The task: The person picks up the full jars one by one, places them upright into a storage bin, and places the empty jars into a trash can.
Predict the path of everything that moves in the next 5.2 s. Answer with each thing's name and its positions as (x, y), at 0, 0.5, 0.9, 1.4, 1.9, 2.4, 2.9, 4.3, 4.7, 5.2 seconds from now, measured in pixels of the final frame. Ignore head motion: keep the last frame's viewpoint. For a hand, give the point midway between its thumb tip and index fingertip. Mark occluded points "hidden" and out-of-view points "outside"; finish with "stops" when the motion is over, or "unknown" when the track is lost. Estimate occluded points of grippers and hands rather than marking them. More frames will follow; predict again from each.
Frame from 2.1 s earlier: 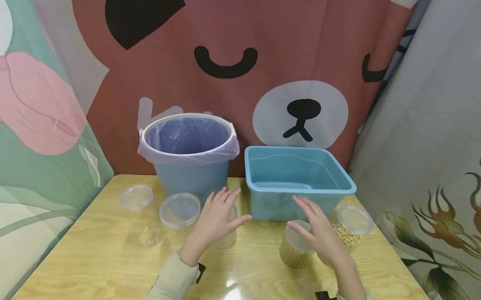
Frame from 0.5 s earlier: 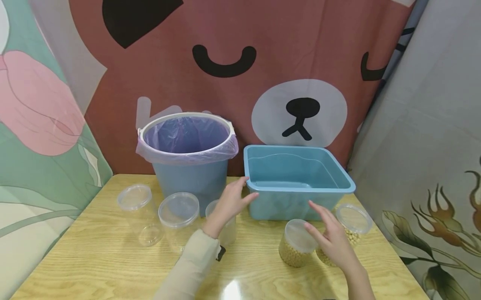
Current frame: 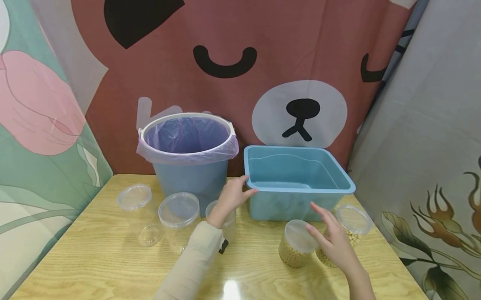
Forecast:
right hand: (312, 215) (314, 218) (316, 218) (330, 220) (347, 225) (361, 230) (370, 232) (362, 230) stops

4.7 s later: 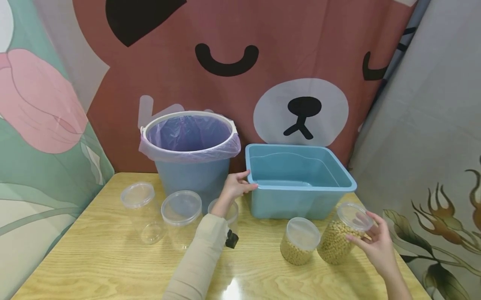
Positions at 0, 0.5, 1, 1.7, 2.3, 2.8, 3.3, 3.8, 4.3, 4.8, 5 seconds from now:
tall clear jar of soybeans: (344, 233) (344, 233) (344, 232) (352, 222) (357, 209) (359, 190) (351, 174) (341, 163) (340, 150) (336, 148) (333, 151)
right hand: (362, 227) (362, 225) (362, 224) (371, 209) (379, 192) (381, 170) (373, 153) (364, 140) (362, 128) (356, 127) (353, 130)

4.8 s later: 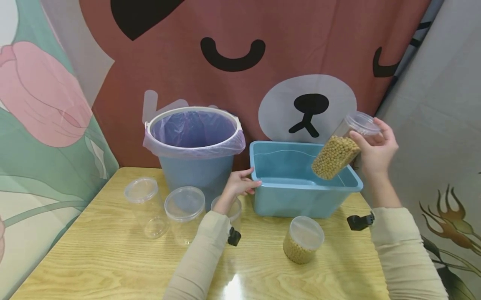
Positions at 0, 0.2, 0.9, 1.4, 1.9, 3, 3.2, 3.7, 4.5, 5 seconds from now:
tall clear jar of soybeans: (343, 147) (340, 150) (327, 160) (324, 166) (322, 171) (317, 176) (315, 177) (315, 177) (317, 179) (319, 180)
right hand: (365, 125) (362, 129) (344, 142) (337, 149) (333, 156) (324, 166) (322, 168) (322, 169) (326, 170) (329, 166)

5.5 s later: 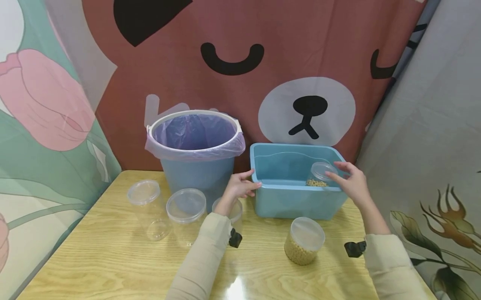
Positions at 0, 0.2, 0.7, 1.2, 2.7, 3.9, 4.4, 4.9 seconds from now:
short clear jar of soybeans: (304, 241) (304, 241) (304, 241) (304, 241) (304, 241) (304, 241) (306, 241) (312, 228)
right hand: (334, 168) (335, 170) (338, 183) (333, 200) (313, 234) (310, 236) (310, 236) (319, 222)

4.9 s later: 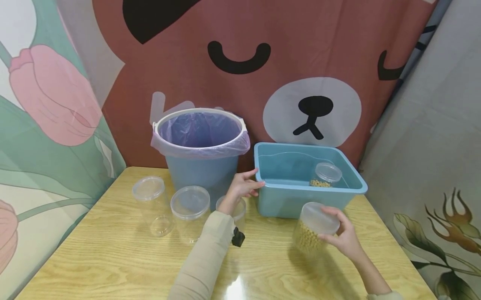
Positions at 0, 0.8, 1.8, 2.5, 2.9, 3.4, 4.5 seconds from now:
short clear jar of soybeans: (315, 228) (319, 209) (317, 189) (309, 171) (305, 162) (299, 158) (288, 166)
right hand: (322, 222) (327, 201) (327, 176) (319, 158) (314, 150) (308, 147) (292, 156)

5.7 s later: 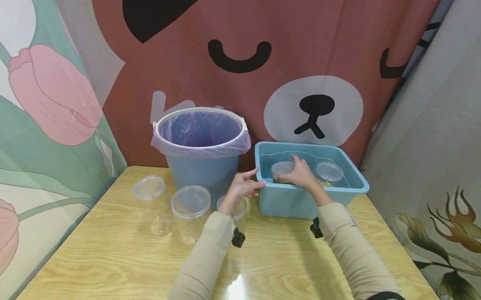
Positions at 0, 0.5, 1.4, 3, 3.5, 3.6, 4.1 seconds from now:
right hand: (288, 165) (286, 172) (289, 174) (288, 178) (286, 173) (286, 170) (287, 168)

